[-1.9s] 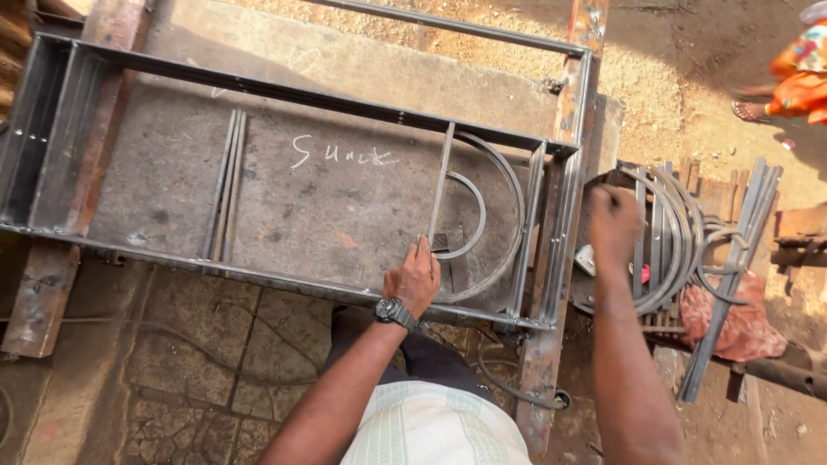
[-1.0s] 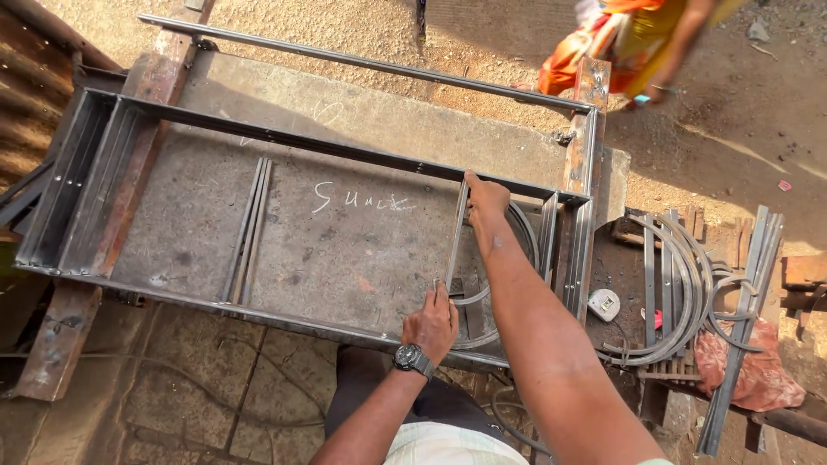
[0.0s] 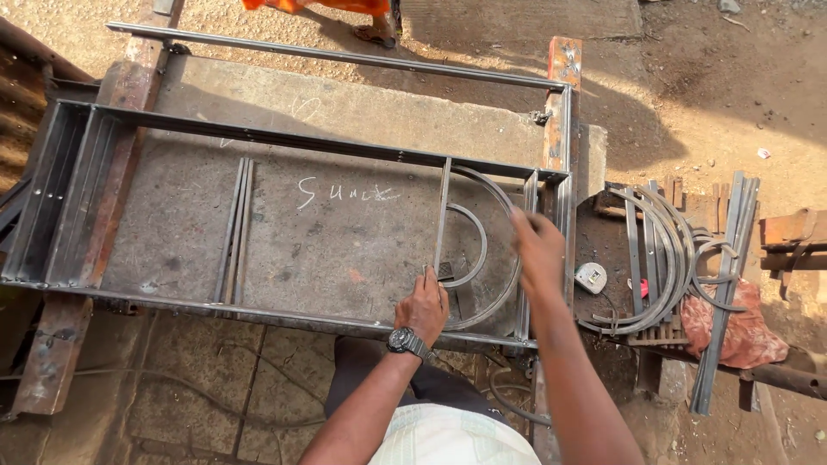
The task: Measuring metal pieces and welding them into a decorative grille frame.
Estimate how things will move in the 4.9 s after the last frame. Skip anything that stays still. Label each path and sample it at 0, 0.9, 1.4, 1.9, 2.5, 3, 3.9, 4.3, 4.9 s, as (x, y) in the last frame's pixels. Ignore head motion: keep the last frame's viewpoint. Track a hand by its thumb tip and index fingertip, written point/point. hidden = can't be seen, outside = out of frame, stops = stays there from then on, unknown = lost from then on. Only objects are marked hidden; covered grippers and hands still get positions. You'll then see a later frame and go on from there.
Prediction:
blue and black welding electrode holder: hidden (618, 398) (603, 311) (504, 201) (492, 201) (494, 201) (510, 196) (533, 233) (543, 298)
right hand: (515, 215)/(516, 220) (596, 395)/(601, 398) (600, 334)/(607, 284) (477, 255)/(530, 200) (468, 256)/(518, 201) (469, 256)/(517, 198) (476, 251)/(532, 200) (490, 282)/(542, 242) (501, 348)/(545, 308)

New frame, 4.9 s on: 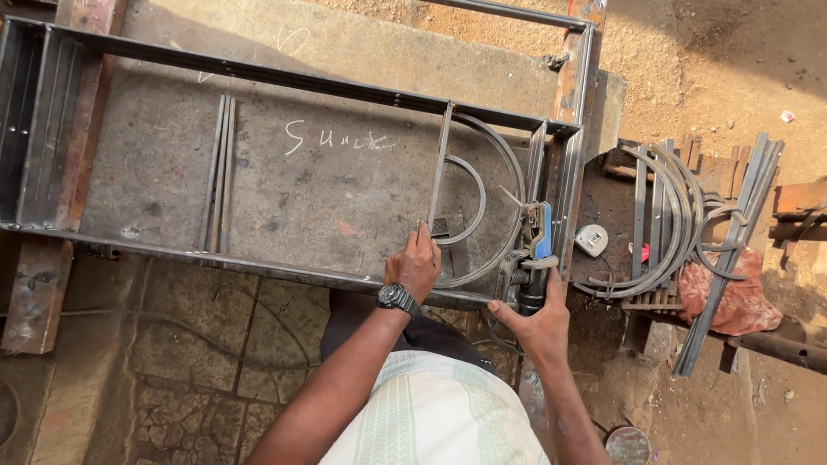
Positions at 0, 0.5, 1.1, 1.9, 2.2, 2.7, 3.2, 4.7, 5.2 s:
blue and black welding electrode holder: (538, 252) (531, 288) (494, 318) (490, 319) (490, 321) (488, 321) (512, 321) hidden hidden
steel try square: (442, 230) (442, 230) (442, 230) hidden hidden hidden hidden (451, 240) (283, 175)
straight steel crossbar: (438, 177) (442, 172) (446, 167) (447, 162) (447, 165) (447, 164) (445, 166) (441, 195) (441, 195)
left hand: (432, 243)/(423, 221) (437, 228)/(427, 214) (449, 197)/(436, 194) (448, 195)/(435, 194) (449, 195)/(433, 192) (446, 195)/(432, 190) (446, 196)/(431, 191) (428, 250)/(434, 227) (261, 182)/(241, 168)
right hand: (491, 303)/(539, 263) (493, 344)/(543, 291) (483, 386)/(515, 305) (478, 385)/(509, 305) (478, 386)/(508, 305) (477, 387)/(507, 305) (487, 376)/(526, 322) (510, 300)/(519, 284) (403, 330)/(418, 314)

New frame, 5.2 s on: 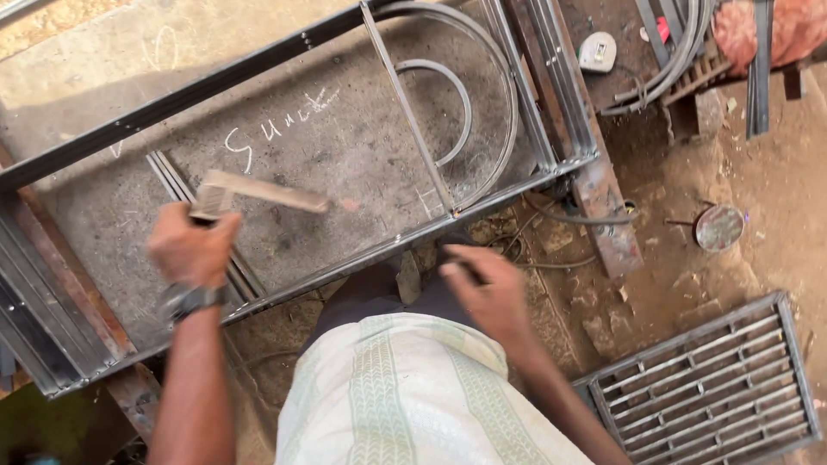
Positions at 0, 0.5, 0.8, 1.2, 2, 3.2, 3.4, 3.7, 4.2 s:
steel try square: (239, 191) (446, 255) (579, 256) (518, 240) (514, 244) (500, 241) (502, 240) (492, 236) (305, 157)
left hand: (226, 210)/(197, 210) (405, 274)/(426, 230) (372, 274)/(362, 238) (356, 263)/(348, 253) (353, 263)/(345, 255) (352, 262)/(344, 254) (353, 261)/(344, 255) (352, 260)/(344, 253) (354, 249)/(344, 237)
right hand: (448, 268)/(452, 245) (442, 278)/(439, 261) (565, 258)/(561, 240) (499, 234)/(503, 219) (494, 241)/(496, 227) (491, 243)/(496, 230) (495, 246)/(498, 232) (481, 246)/(483, 230) (315, 182)/(315, 172)

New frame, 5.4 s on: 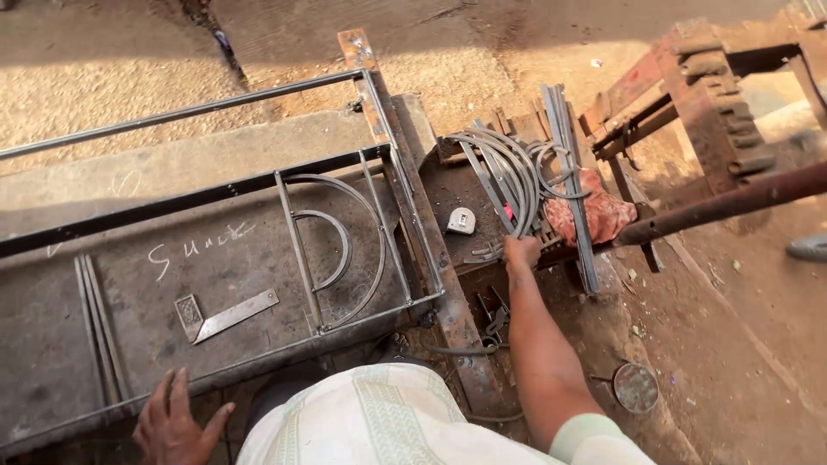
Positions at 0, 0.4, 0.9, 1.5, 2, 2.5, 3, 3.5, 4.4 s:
large semicircular steel bar: hidden (537, 171) (438, 227) (416, 227) (410, 224) (409, 225) (408, 225) (409, 234) (404, 228)
left hand: (230, 411)/(185, 372) (217, 377)/(187, 355) (417, 204)/(413, 198) (409, 202)/(406, 210) (407, 203)/(403, 213) (405, 204)/(402, 215) (404, 203)/(399, 216) (404, 204)/(394, 216) (398, 200)/(394, 212)
right hand: (507, 236)/(515, 242) (561, 200)/(545, 205) (463, 288)/(440, 285) (421, 298)/(406, 287) (417, 296)/(400, 288) (415, 293)/(397, 286) (406, 293)/(400, 289) (388, 299)/(392, 295) (365, 316)/(399, 289)

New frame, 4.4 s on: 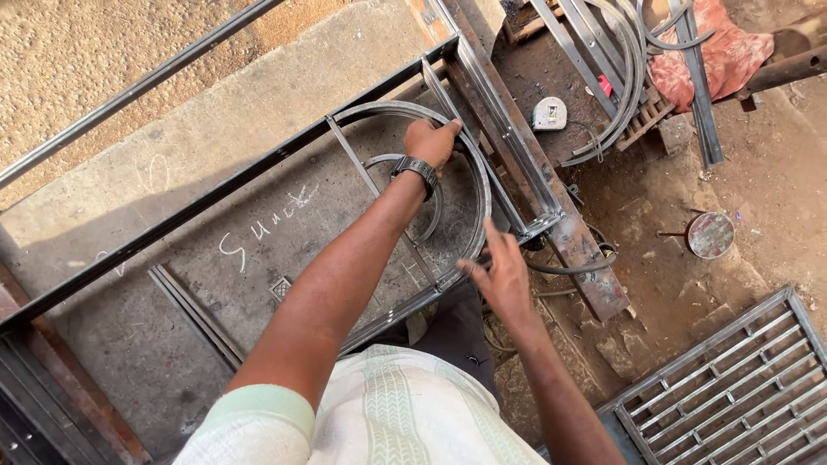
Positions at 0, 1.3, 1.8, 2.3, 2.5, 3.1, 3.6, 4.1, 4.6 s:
blue and black welding electrode holder: hidden hidden hidden hidden hidden hidden (700, 238) (530, 184) (504, 182)
large semicircular steel bar: (474, 155) (477, 154) (480, 153) (476, 155) (468, 149) (458, 147) (460, 141) stops
left hand: (457, 122)/(454, 137) (460, 123)/(453, 138) (463, 124)/(454, 139) (472, 138)/(460, 143) (466, 137)/(454, 142) (466, 143)/(454, 146) (475, 158)/(460, 162) (473, 159)/(448, 159) (476, 162)/(447, 161)
right hand: (459, 266)/(483, 226) (449, 288)/(463, 261) (450, 289)/(465, 261) (482, 280)/(513, 250) (607, 245)/(646, 238) (578, 224)/(572, 228) (675, 257)/(706, 222) (503, 248)/(531, 189) (485, 246)/(526, 177)

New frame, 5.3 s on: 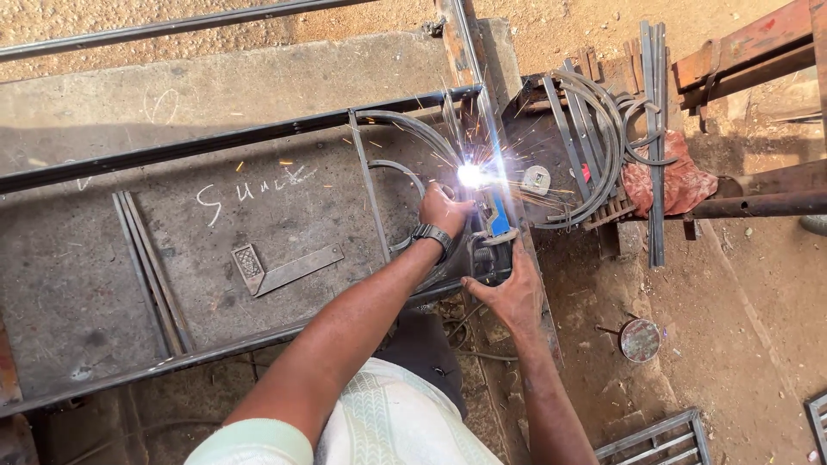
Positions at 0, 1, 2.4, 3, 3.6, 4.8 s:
blue and black welding electrode holder: (498, 230) (523, 222) (405, 132) (408, 134) (400, 135) (534, 358)
large semicircular steel bar: (465, 181) (466, 183) (465, 152) (465, 152) (467, 158) (494, 160)
left hand: (473, 203)/(448, 196) (475, 203)/(448, 195) (475, 243)/(480, 235) (477, 243)/(485, 227) (480, 246)/(488, 228) (441, 264)/(448, 239)
right hand: (465, 282)/(519, 233) (479, 268)/(520, 227) (397, 193)/(431, 130) (398, 195)/(430, 134) (393, 191)/(422, 130) (497, 408)/(535, 362)

